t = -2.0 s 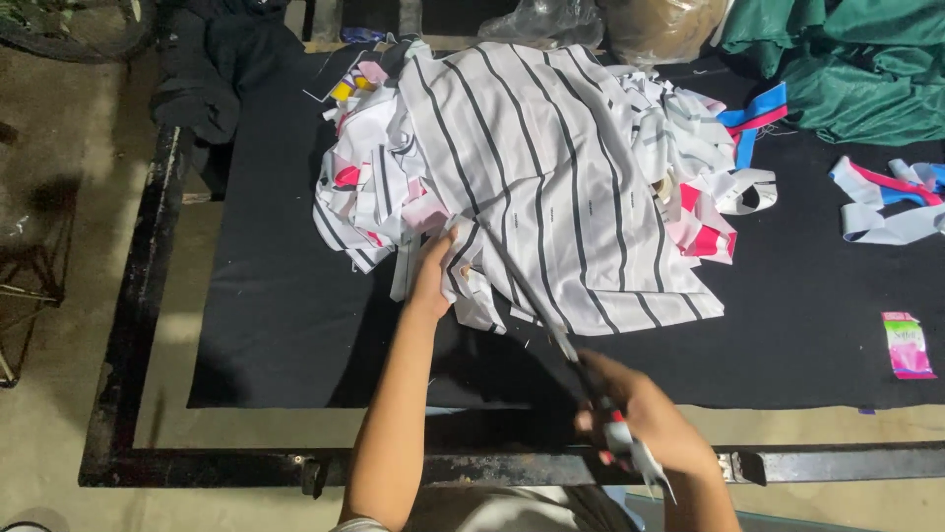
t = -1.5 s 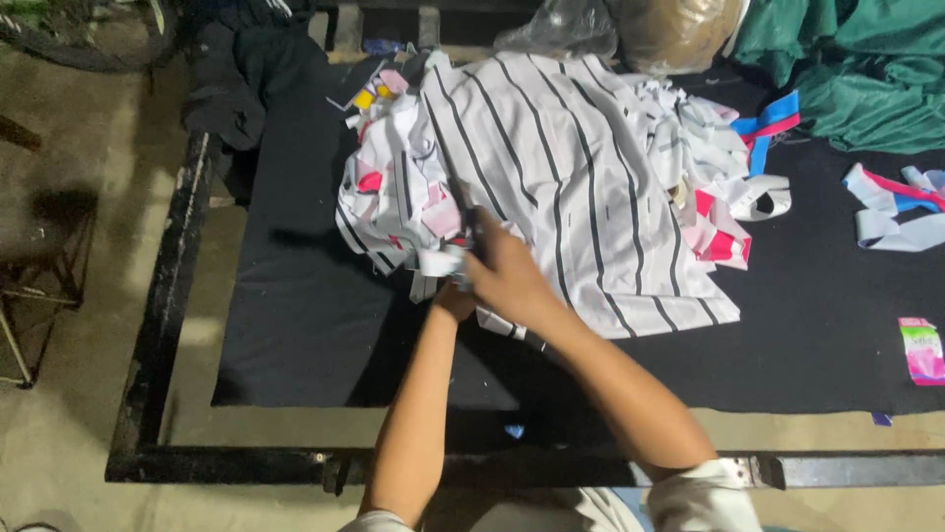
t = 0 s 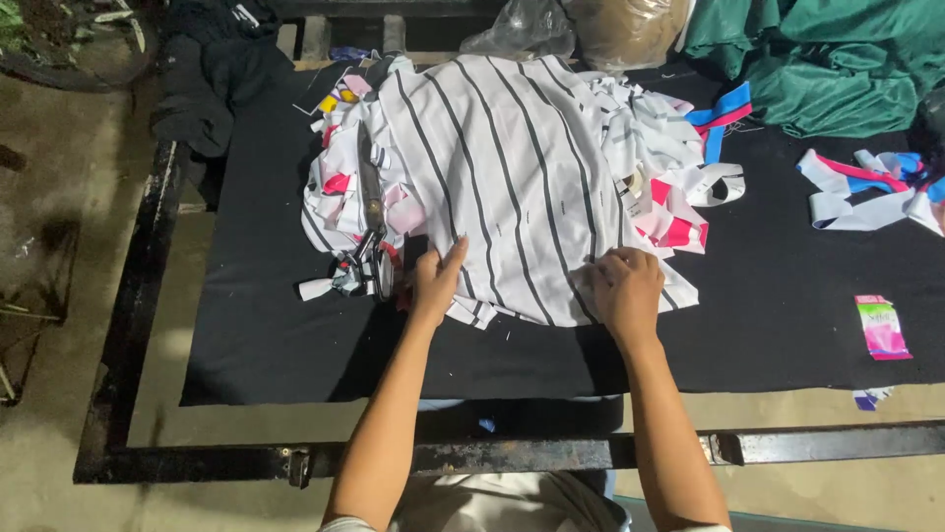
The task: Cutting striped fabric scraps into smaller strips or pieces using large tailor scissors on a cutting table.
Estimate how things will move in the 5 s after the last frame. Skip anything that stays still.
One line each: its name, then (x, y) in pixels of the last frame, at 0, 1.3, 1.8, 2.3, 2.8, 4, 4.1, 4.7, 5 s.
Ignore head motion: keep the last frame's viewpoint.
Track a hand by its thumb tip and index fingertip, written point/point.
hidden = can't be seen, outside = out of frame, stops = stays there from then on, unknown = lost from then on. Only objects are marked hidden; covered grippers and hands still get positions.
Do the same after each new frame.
white fabric with black stripes: (517, 189) (548, 83) (529, 156) (532, 156) (527, 158) stops
left hand: (466, 239)/(465, 263) (466, 82)/(454, 122) (484, 234)/(484, 239) (494, 240)/(485, 245) (491, 249)/(479, 217) (504, 250)/(497, 267) (501, 246)/(500, 274) (489, 244)/(491, 262) (494, 242)/(480, 253)
right hand: (591, 273)/(599, 267) (671, 98)/(662, 51) (620, 227)/(622, 188) (623, 245)/(645, 205) (493, 317)/(493, 284) (386, 299)/(380, 256) (369, 292)/(369, 248) (359, 274)/(379, 229) (359, 271)/(391, 233)

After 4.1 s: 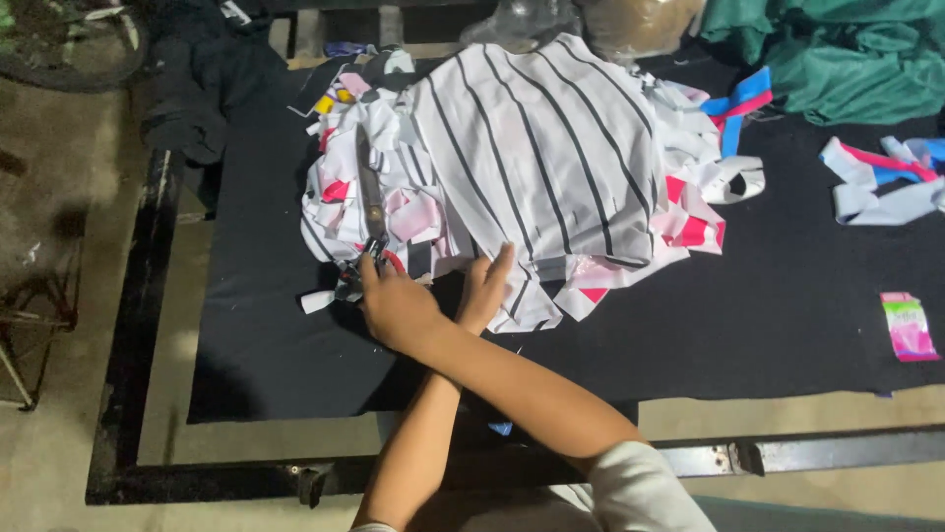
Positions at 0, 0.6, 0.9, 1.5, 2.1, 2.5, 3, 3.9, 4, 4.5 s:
large tailor scissors: (375, 222) (372, 221) (377, 220) (468, 232) (553, 339) (564, 358) (555, 363) (544, 364) (543, 364) (527, 332)
left hand: (509, 249)/(508, 277) (497, 250)/(498, 266) (502, 247)/(487, 255) (501, 244)/(494, 232) (493, 250)/(476, 247) (488, 245)/(478, 241) (476, 240)/(478, 225) (476, 242)/(480, 230) (477, 241)/(482, 231) (479, 242)/(466, 242)
right hand: (373, 301)/(372, 256) (363, 283)/(382, 235) (363, 280)/(395, 238) (504, 282)/(492, 278) (562, 437)/(539, 382) (564, 452)/(546, 389) (587, 434)/(549, 397) (565, 416)/(546, 410) (563, 418)/(545, 403) (538, 386)/(533, 377)

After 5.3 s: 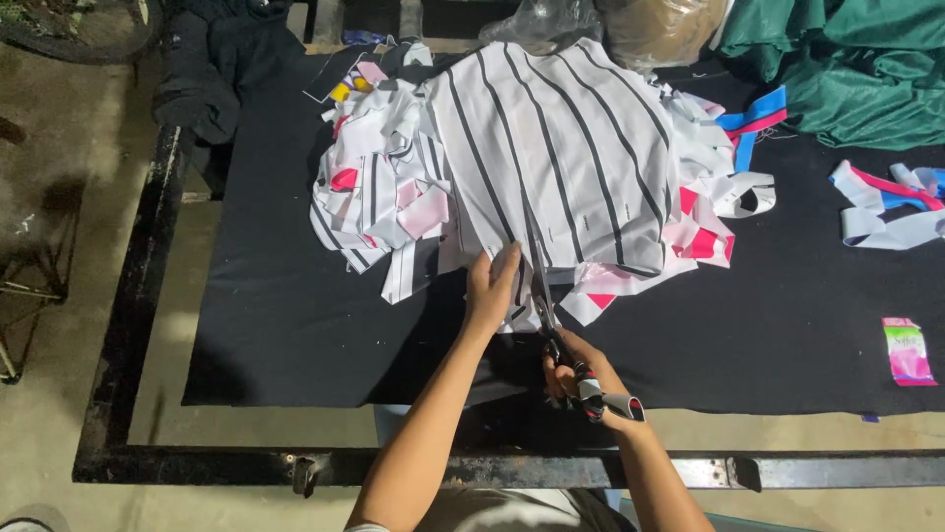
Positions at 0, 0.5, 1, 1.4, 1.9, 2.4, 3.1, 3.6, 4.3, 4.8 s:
left hand: (519, 246)/(506, 234) (508, 245)/(499, 246) (509, 248)/(507, 244) (507, 242)/(509, 245) (500, 254)/(502, 254) (499, 248)/(501, 245) (502, 248)/(506, 248) (497, 241)/(504, 248) (502, 247)/(509, 257) (507, 246)/(511, 251)
right hand: (548, 369)/(534, 358) (540, 371)/(529, 362) (535, 355)/(527, 349) (527, 357)/(523, 345) (525, 362)/(521, 346) (528, 358)/(522, 342) (529, 357)/(524, 334) (530, 351)/(526, 337) (531, 355)/(533, 325) (527, 353)/(525, 322)

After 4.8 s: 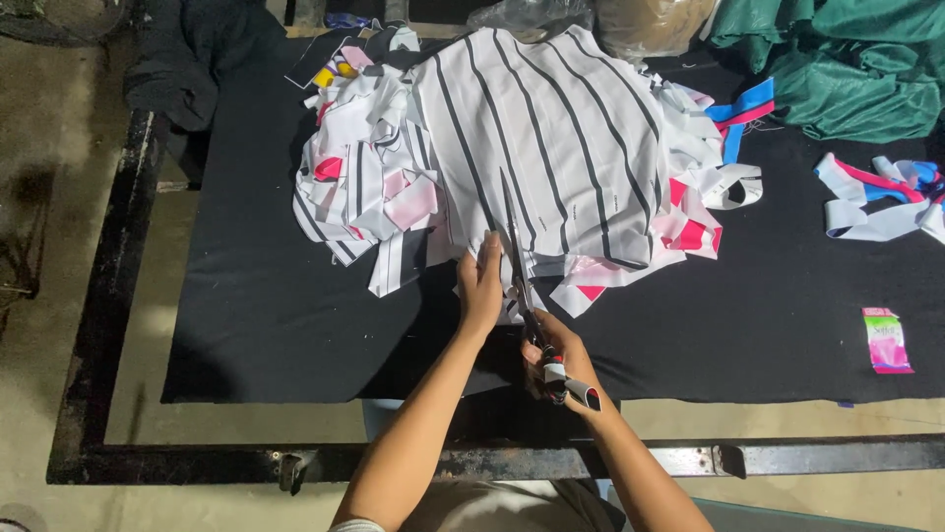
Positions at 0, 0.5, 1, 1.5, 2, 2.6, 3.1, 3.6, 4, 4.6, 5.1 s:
large tailor scissors: (521, 293) (520, 292) (522, 292) (522, 292) (539, 340) (509, 372) (401, 247) (376, 242) (373, 255) stops
left hand: (495, 241)/(499, 245) (495, 244)/(500, 252) (496, 244)/(501, 250) (496, 242)/(502, 249) (479, 238)/(470, 237) (483, 238)/(482, 230) (496, 252)/(475, 252) (502, 234)/(492, 241) (498, 235)/(482, 242) (500, 238)/(492, 236) (473, 227)/(464, 216)
right hand: (516, 348)/(513, 317) (517, 345)/(518, 318) (517, 342)/(517, 316) (515, 342)/(518, 316) (558, 385)/(555, 362) (532, 446)/(518, 374) (388, 308)/(410, 259) (375, 311)/(389, 264) (369, 316)/(387, 262) (476, 226)/(494, 214) (635, 215)/(634, 208)

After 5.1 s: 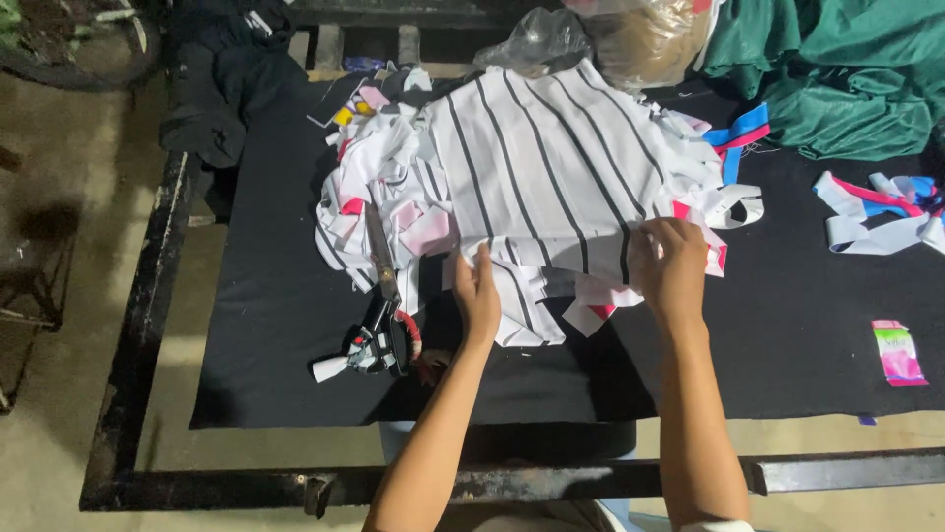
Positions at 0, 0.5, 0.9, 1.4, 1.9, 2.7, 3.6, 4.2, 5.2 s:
white fabric with black stripes: (546, 180) (571, 247) (602, 173) (562, 210) (557, 234) (569, 253) (576, 267) (571, 282) (580, 273)
left hand: (485, 250)/(476, 241) (511, 252)/(483, 263) (520, 161)/(532, 154) (487, 246)/(482, 249) (502, 251)/(478, 236) (488, 251)/(477, 220) (514, 255)/(505, 239) (508, 254)/(506, 255) (509, 249)/(517, 219)
right hand: (639, 236)/(638, 229) (628, 315)/(626, 309) (723, 162)/(714, 124) (604, 268)/(600, 255) (602, 274)/(618, 229) (612, 278)/(614, 286) (618, 266)/(624, 256) (622, 270)/(637, 281) (662, 224)/(650, 210)

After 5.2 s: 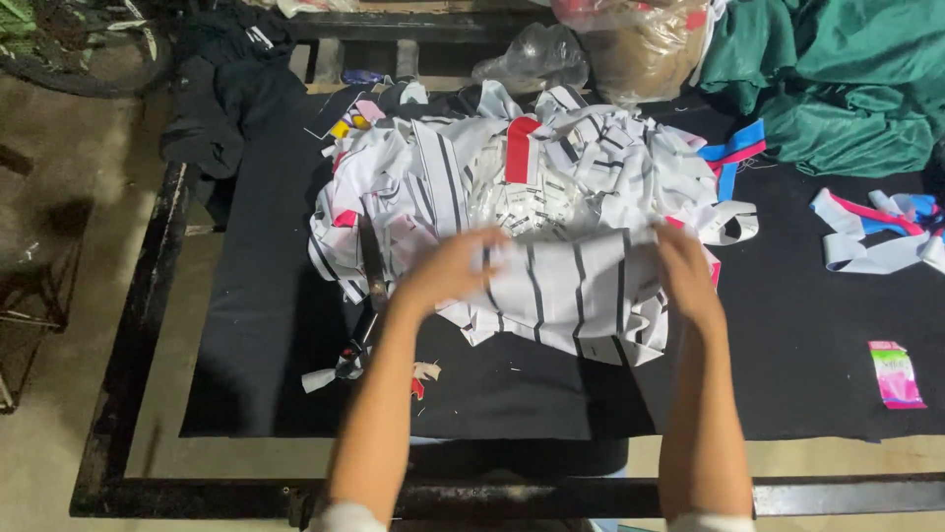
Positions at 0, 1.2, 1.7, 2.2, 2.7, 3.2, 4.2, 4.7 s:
large tailor scissors: (376, 293) (376, 293) (376, 293) (376, 293) (377, 293) (370, 289) (552, 387) (538, 428)
white fabric with black stripes: (569, 288) (575, 222) (575, 224) (572, 227) (569, 237) stops
left hand: (496, 265)/(504, 234) (499, 266)/(502, 264) (532, 293)/(491, 236) (514, 292)/(509, 287) (517, 271)/(514, 296) (506, 268)/(497, 284) (497, 264)/(481, 278) (498, 268)/(496, 292)
right hand: (653, 239)/(642, 225) (577, 265)/(576, 262) (581, 267)/(577, 269) (512, 310)/(516, 289) (360, 362)/(381, 314) (355, 363)/(382, 300) (573, 490)/(529, 418) (581, 523)/(556, 531)

